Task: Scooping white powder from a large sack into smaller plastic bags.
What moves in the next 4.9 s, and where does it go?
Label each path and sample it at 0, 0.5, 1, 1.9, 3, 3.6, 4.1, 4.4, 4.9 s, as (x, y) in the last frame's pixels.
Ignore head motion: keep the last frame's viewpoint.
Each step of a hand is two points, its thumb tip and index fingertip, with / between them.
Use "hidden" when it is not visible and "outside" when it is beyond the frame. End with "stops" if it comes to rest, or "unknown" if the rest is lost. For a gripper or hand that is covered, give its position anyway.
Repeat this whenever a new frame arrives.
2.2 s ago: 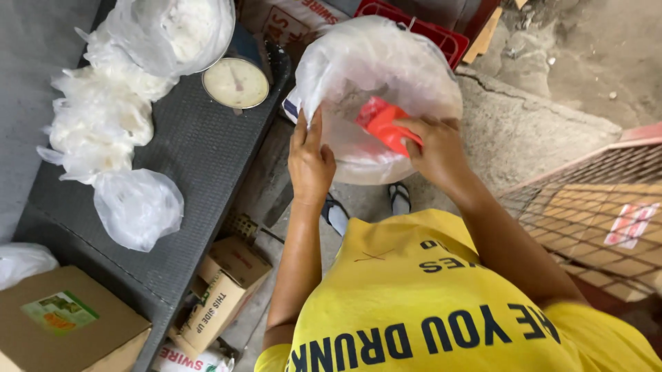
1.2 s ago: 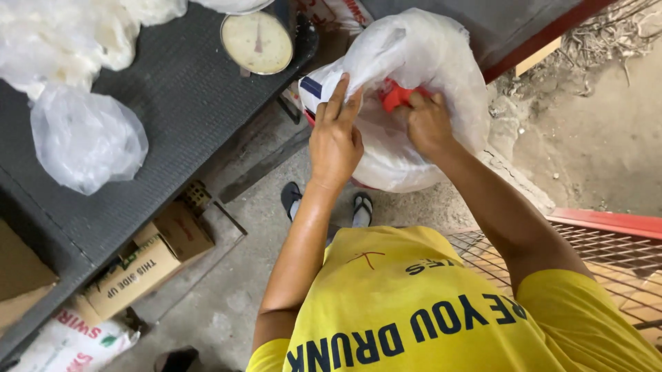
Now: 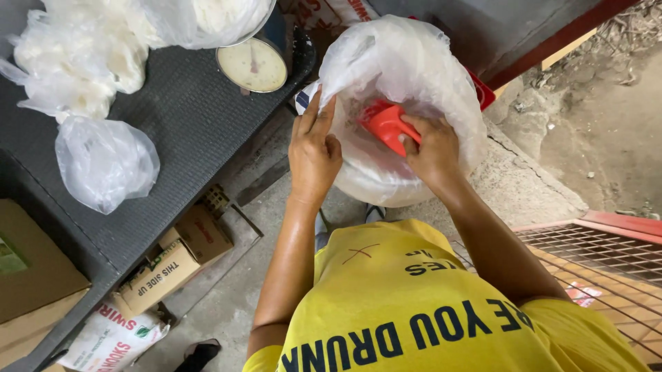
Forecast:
red plastic scoop: (389, 126) (376, 121) (375, 126) (375, 126) (392, 135) (373, 136) (381, 133) (408, 140) (416, 143)
large white plastic-lined sack: (398, 110) (399, 113) (400, 119) (401, 126) (407, 136) (408, 142) (401, 136) (392, 124) (398, 137)
left hand: (322, 142)/(332, 97) (324, 143)/(338, 100) (330, 142)/(345, 102) (338, 146)/(353, 106) (342, 152)/(360, 115) (351, 154)/(369, 114) (344, 148)/(361, 109) (329, 132)/(336, 91) (337, 155)/(339, 119)
right hand: (403, 136)/(406, 119) (388, 141)/(387, 121) (376, 162)/(379, 128) (390, 144)/(387, 134) (404, 147)/(404, 135) (387, 150)/(383, 139) (397, 146)/(391, 131) (424, 159)/(429, 141) (448, 168)/(462, 150)

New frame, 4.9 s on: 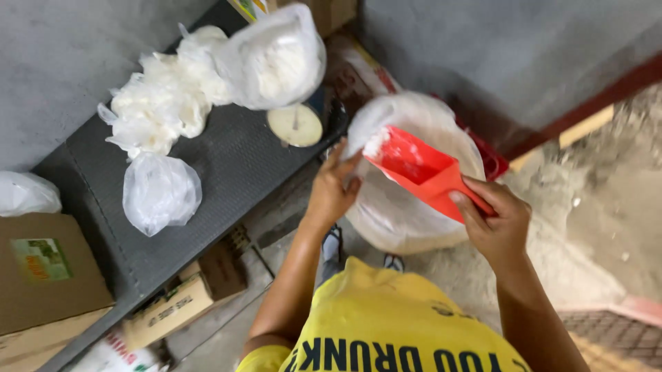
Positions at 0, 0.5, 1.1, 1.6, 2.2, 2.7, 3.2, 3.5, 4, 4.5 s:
red plastic scoop: (424, 172) (349, 72) (297, 45) (302, 41) (387, 55) (469, 160) (421, 181) (402, 167) (404, 173) (404, 173)
large white plastic-lined sack: (414, 174) (414, 156) (414, 156) (414, 156) (414, 156) (414, 156) (414, 156) (414, 156) (409, 149) (405, 149)
left hand: (356, 181)/(360, 149) (278, 124)/(254, 90) (260, 98)/(237, 71) (268, 105)/(243, 72) (293, 115)/(272, 76) (313, 115)/(293, 87) (378, 165)/(387, 141) (354, 168)/(368, 132) (344, 173)/(345, 132) (337, 182)/(327, 144)
right hand: (452, 194)/(465, 179) (354, 75)/(358, 60) (290, 48)/(286, 36) (289, 45)/(285, 33) (366, 82)/(379, 75) (477, 187)/(479, 186) (419, 207)/(440, 181) (398, 186)/(409, 163) (450, 136)/(469, 115) (449, 87)/(449, 77)

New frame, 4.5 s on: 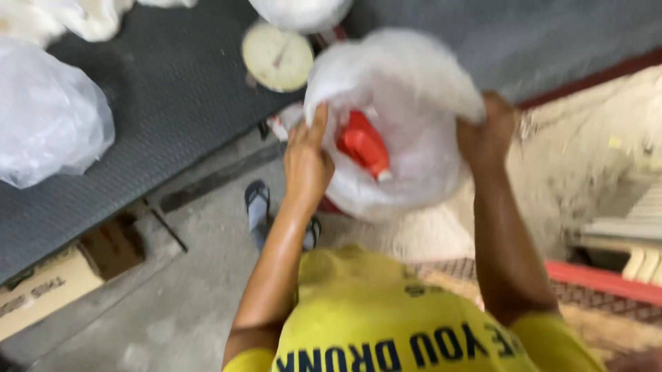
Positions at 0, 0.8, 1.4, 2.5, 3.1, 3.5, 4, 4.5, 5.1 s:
red plastic scoop: (363, 145) (347, 138) (372, 145) (354, 143) (343, 140) (347, 155) (381, 180) (412, 156) (358, 16)
large white plastic-lined sack: (391, 124) (397, 139) (397, 154) (400, 156) (403, 157) (397, 160) (394, 154) (391, 159) (369, 160)
left hand: (314, 142)/(320, 92) (333, 152)/(363, 108) (333, 152)/(368, 109) (343, 157)/(379, 119) (348, 161)/(386, 127) (343, 157)/(378, 118) (347, 158)/(372, 117) (338, 156)/(363, 124) (265, 72)/(256, 20)
right hand: (463, 74)/(470, 63) (356, 157)/(360, 141) (402, 158)/(398, 152) (372, 166)/(374, 152) (356, 155)/(360, 147) (367, 171)/(374, 160) (407, 212)/(417, 206) (445, 202)/(461, 191) (384, 27)/(391, 12)

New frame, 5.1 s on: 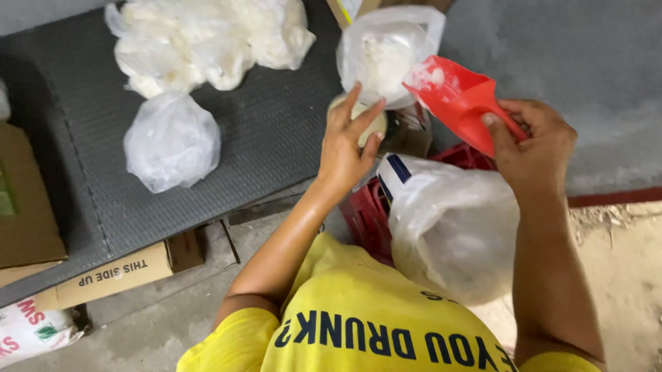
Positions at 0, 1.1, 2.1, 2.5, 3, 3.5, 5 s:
red plastic scoop: (461, 101) (408, 36) (473, 90) (576, 233) (451, 221) (431, 199) (471, 235)
large white plastic-lined sack: (455, 229) (455, 229) (455, 229) (453, 224) (453, 211) (460, 215) (466, 211)
left hand: (379, 140)/(385, 103) (362, 101)/(347, 58) (368, 108)/(350, 64) (424, 205)/(439, 188) (403, 194)/(440, 169) (408, 196)/(445, 175) (421, 184)/(448, 164)
right hand: (493, 118)/(502, 107) (424, 48)/(426, 32) (500, 118)/(515, 102) (611, 286)/(632, 280) (455, 241)/(463, 224) (440, 213)/(440, 201) (481, 266)/(500, 259)

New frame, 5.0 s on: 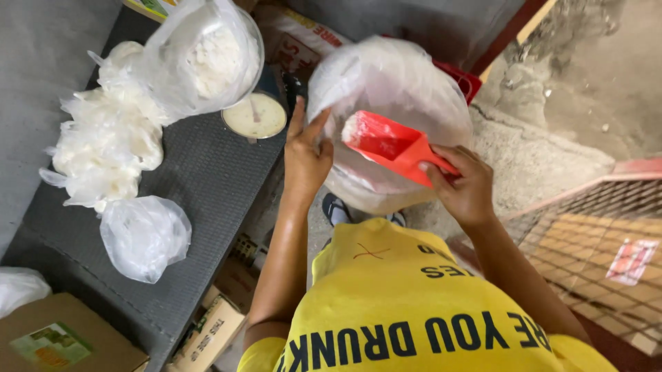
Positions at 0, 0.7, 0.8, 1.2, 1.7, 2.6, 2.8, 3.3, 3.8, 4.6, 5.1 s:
red plastic scoop: (395, 146) (264, 49) (227, 42) (180, 42) (173, 47) (183, 52) (197, 69) (236, 71) (406, 122) (392, 136) (397, 149)
left hand: (324, 141)/(327, 107) (262, 135)/(231, 104) (231, 130)/(185, 104) (217, 115)/(181, 95) (213, 114)/(181, 92) (214, 115)/(179, 92) (211, 113)/(172, 91) (218, 112)/(162, 90) (290, 126)/(228, 91) (346, 153)/(328, 121) (346, 162)/(325, 128)
right hand: (425, 164)/(433, 146) (321, 55)/(315, 38) (278, 48)/(266, 32) (212, 35)/(207, 32) (211, 39)/(203, 38) (225, 48)/(210, 36) (235, 62)/(222, 53) (285, 70)/(284, 51) (452, 143)/(458, 125) (396, 173)/(390, 142) (419, 195)/(425, 161)

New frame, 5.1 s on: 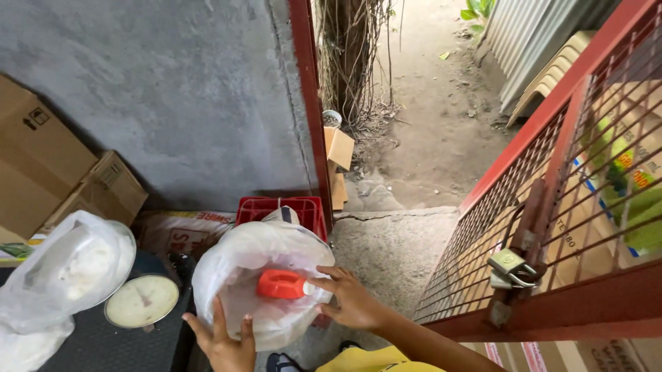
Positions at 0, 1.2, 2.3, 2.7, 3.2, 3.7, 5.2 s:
red plastic scoop: (283, 284) (271, 275) (254, 266) (257, 262) (252, 264) (254, 261) (244, 274)
large white plastic-lined sack: (264, 283) (264, 283) (262, 257) (261, 255) (262, 250) stops
left hand: (250, 319)/(217, 300) (255, 314)/(229, 287) (227, 326)/(207, 288) (233, 314)/(212, 280) stops
right hand: (320, 311)/(310, 281) (284, 291)/(276, 263) (269, 253)/(263, 253) (277, 253)/(272, 253) (270, 258)/(266, 255) (271, 251)/(264, 251) (258, 265)/(244, 262)

